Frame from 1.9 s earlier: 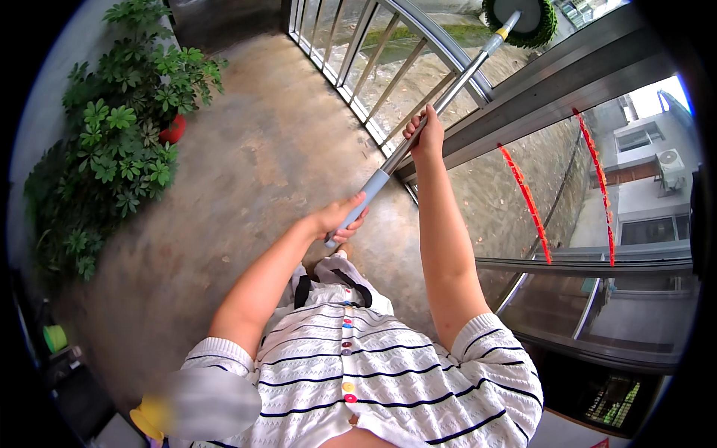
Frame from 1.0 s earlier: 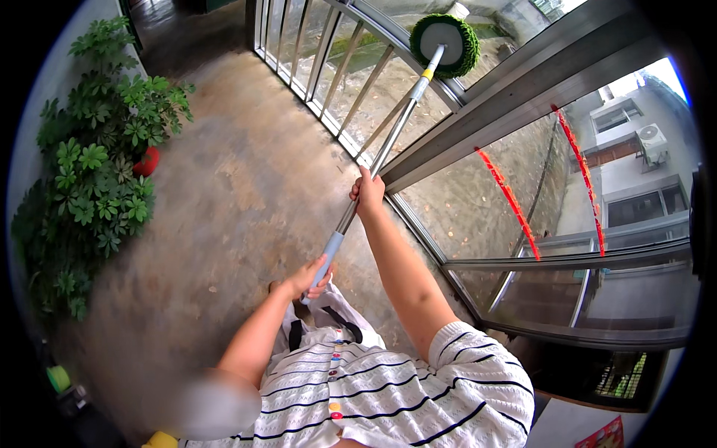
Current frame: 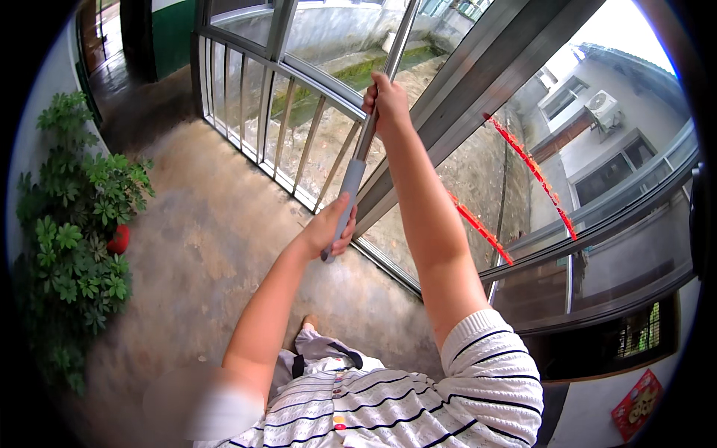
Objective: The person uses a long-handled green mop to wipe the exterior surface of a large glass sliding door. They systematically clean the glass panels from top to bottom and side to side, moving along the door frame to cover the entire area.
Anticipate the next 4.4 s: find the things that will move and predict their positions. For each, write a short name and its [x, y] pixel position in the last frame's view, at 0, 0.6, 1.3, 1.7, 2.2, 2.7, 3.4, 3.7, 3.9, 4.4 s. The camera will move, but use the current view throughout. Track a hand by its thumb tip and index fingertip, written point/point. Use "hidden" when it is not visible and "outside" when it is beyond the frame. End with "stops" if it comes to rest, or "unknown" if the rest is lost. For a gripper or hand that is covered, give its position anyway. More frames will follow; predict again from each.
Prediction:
long-handled mop with round green head: [403, 31] [372, 131] [332, 187] [335, 183] [365, 147] [439, 27] outside outside outside outside
left hand: [344, 194]/[352, 220] [300, 285]/[304, 301] [277, 312]/[282, 328] [286, 323]/[282, 326] [297, 309]/[289, 312] [351, 210]/[345, 220] outside/[338, 13] outside/[310, 3] outside/[299, 8] [318, 81]/[307, 87]
right hand: [375, 75]/[376, 86] [332, 185]/[336, 199] [304, 222]/[309, 231] [303, 224]/[305, 234] [318, 210]/[321, 221] [386, 86]/[383, 96] outside outside outside outside

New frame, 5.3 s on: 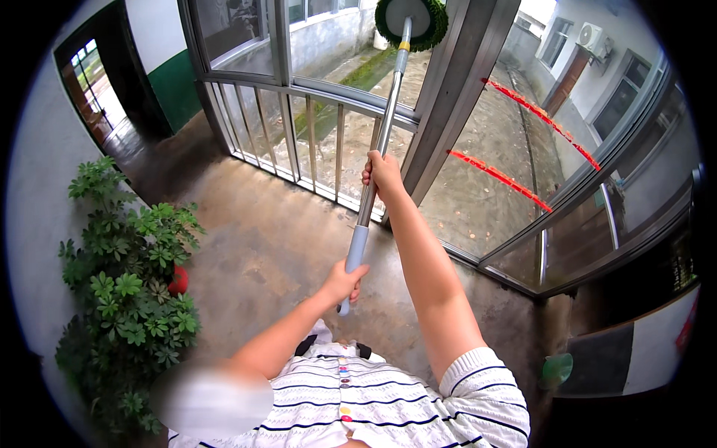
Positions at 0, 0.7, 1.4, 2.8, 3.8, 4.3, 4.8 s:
long-handled mop with round green head: [389, 112] [365, 170] [409, 210] [584, 383] [625, 332] [639, 294] [646, 258]
left hand: [368, 266]/[360, 274] [334, 297]/[327, 300] [291, 342]/[286, 337] [576, 420]/[570, 418] [636, 351]/[634, 352] [664, 273]/[662, 272] [667, 244]/[665, 242]
right hand: [369, 154]/[370, 163] [343, 198]/[344, 204] [311, 288]/[314, 307] [521, 429]/[521, 434] [576, 395]/[575, 397] [596, 356]/[597, 358] [610, 315]/[610, 318]

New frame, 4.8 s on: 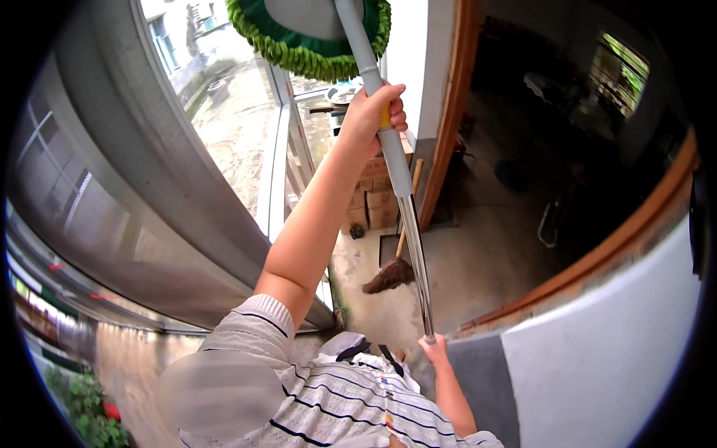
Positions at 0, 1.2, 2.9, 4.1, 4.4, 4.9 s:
long-handled mop with round green head: [402, 188] [290, 73] outside [284, 16] [291, 58] [309, 102]
left hand: [402, 88]/[389, 97] [272, 16]/[263, 19] [363, 42]/[365, 65] [318, 105]/[324, 124] [339, 150]/[346, 168] [369, 194]/[374, 211]
right hand: [418, 340]/[422, 344] [391, 183]/[395, 183] outside [279, 57]/[279, 63] [295, 103]/[295, 106] [323, 151]/[325, 153]

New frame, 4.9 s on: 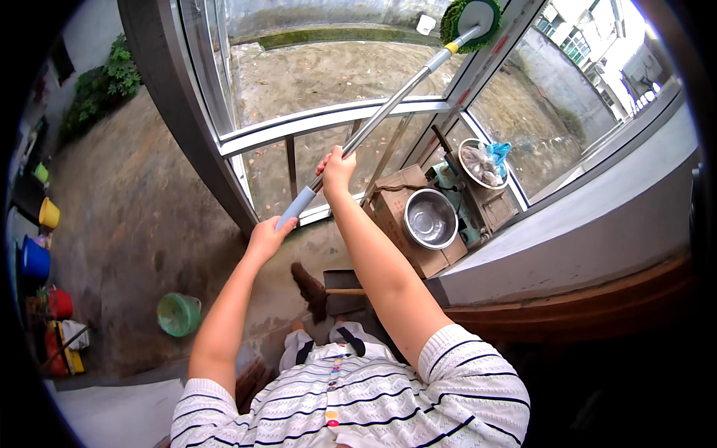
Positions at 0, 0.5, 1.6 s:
long-handled mop with round green head: [395, 100] [392, 125] [385, 158]
left hand: [293, 219]/[283, 233] [290, 245]/[278, 255] [305, 273]/[291, 283]
right hand: [336, 146]/[338, 151] [329, 175]/[330, 181] [335, 202]/[335, 205]

